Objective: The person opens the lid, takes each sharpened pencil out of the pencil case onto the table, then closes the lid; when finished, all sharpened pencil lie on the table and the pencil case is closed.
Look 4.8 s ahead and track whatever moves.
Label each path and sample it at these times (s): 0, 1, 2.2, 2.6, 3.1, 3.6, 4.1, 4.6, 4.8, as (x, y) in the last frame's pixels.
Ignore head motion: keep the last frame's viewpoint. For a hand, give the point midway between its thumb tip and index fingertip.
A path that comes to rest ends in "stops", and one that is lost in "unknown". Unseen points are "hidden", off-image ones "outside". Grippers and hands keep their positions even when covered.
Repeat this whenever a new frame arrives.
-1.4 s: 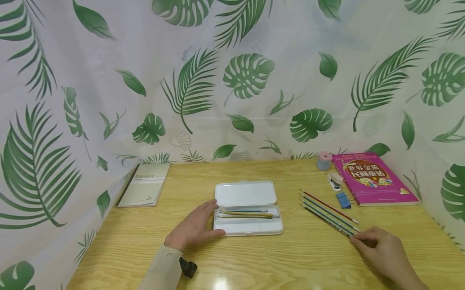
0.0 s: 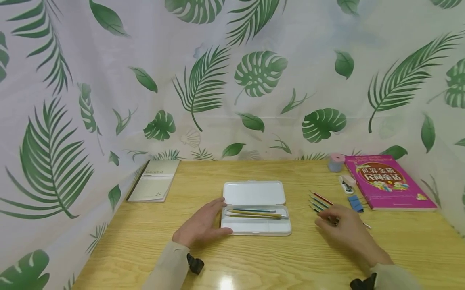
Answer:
yellow pencil: (256, 213) (256, 213) (258, 217) (259, 217) (263, 215) (271, 214) (290, 214) (313, 213) (326, 217)
right hand: (316, 212) (281, 207) (281, 213) (281, 214) (284, 211) (291, 210) (308, 212) (335, 218) (345, 220)

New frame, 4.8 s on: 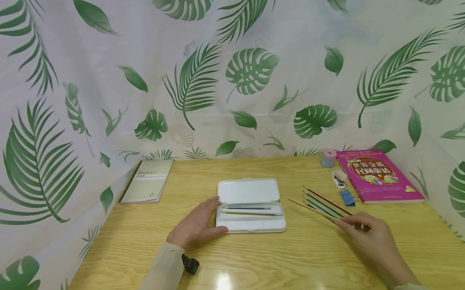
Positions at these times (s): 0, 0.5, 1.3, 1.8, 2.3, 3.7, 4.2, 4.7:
yellow pencil: (319, 212) (334, 223) (337, 227) (337, 228) stops
right hand: (337, 215) (356, 228) (355, 237) (355, 238) (348, 226) (276, 206) (274, 210) (277, 210)

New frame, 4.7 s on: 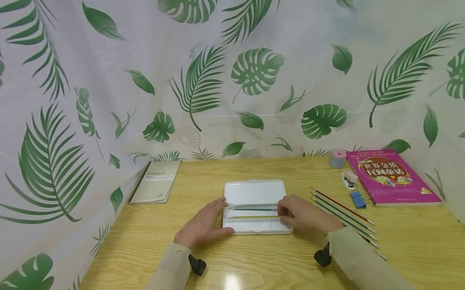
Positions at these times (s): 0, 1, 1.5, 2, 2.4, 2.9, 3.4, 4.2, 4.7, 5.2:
yellow pencil: (259, 217) (261, 216) (262, 215) (267, 213) (280, 210) (296, 213) (326, 224) (344, 233) stops
right hand: (284, 211) (284, 211) (285, 210) (293, 211) (304, 211) (320, 215) (349, 230) (366, 243) stops

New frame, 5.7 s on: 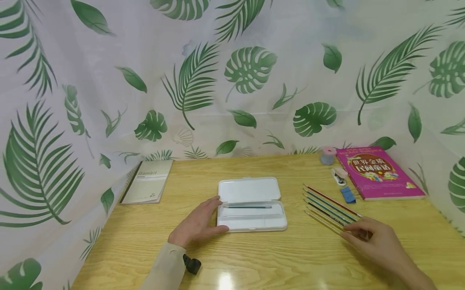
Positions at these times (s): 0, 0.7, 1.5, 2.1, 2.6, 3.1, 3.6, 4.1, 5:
teal pencil: (248, 207) (248, 207) (248, 207) (247, 207) (249, 211) (250, 215) (251, 214) (255, 213) (282, 212)
right hand: (340, 225) (290, 201) (267, 201) (266, 205) (270, 209) (271, 211) (271, 210) (273, 209) (300, 210)

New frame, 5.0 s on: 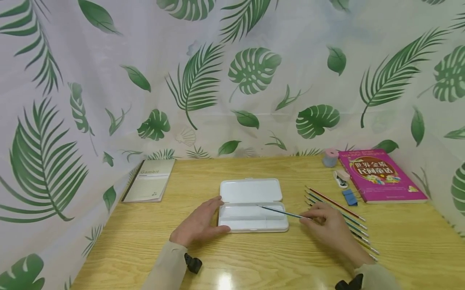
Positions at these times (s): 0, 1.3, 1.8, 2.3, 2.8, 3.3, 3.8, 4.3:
teal pencil: (284, 213) (343, 240) (342, 243) (342, 242) (341, 242) hidden hidden hidden
right hand: (302, 212) (358, 245) (359, 251) (358, 250) (343, 237) (309, 212) (290, 200) (279, 202)

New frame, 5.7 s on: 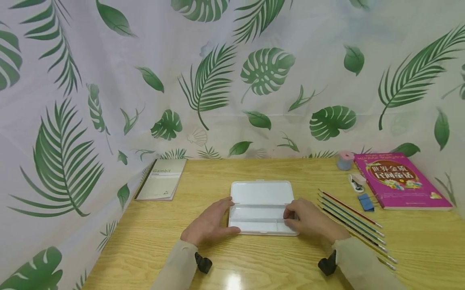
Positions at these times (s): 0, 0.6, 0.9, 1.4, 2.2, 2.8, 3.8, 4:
black and white pencil: (262, 218) (265, 217) (266, 217) (269, 215) (281, 213) (326, 217) (353, 249) (355, 251)
right hand: (288, 214) (289, 214) (289, 213) (289, 212) (303, 214) (345, 225) (377, 258) (377, 263)

